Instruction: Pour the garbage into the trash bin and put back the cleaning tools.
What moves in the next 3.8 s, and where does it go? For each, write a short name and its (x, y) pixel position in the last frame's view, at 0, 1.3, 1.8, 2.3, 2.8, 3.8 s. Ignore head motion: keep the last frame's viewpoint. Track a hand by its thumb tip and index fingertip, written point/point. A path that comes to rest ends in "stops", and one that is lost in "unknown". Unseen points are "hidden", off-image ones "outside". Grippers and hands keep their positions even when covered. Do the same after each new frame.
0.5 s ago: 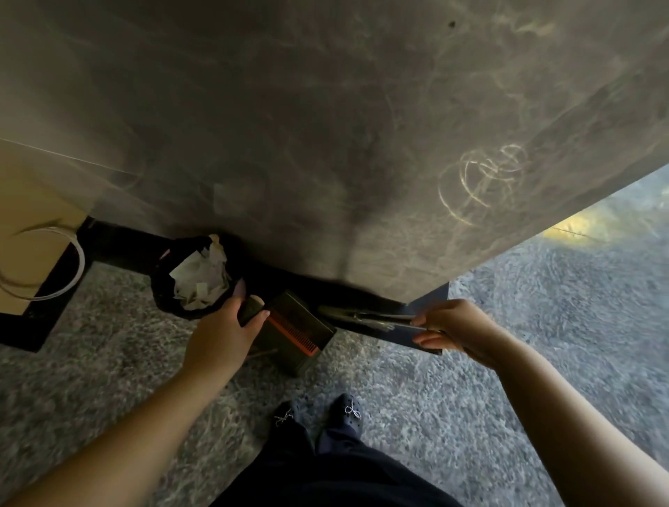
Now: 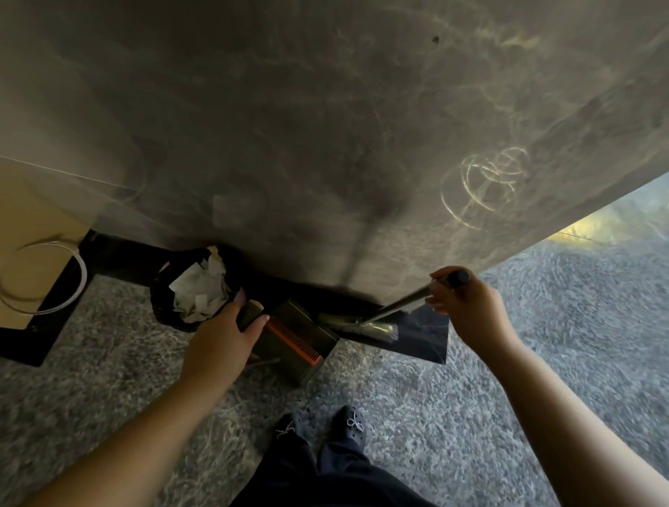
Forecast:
dark dustpan with orange comb: (294, 342) (308, 319) (325, 304) (329, 295) (332, 292) (327, 299)
broom with metal handle: (389, 313) (416, 307) (407, 303) (393, 299) (391, 291) (400, 297)
left hand: (262, 313)/(245, 304) (285, 287)/(268, 290) (303, 272)/(283, 253) (297, 271)/(280, 249) (295, 266)/(278, 249) (280, 274)/(262, 236)
right hand: (433, 285)/(433, 280) (448, 228)/(451, 231) (428, 233)/(431, 236) (427, 241)/(430, 236) (423, 235)/(425, 233) (422, 247)/(430, 232)

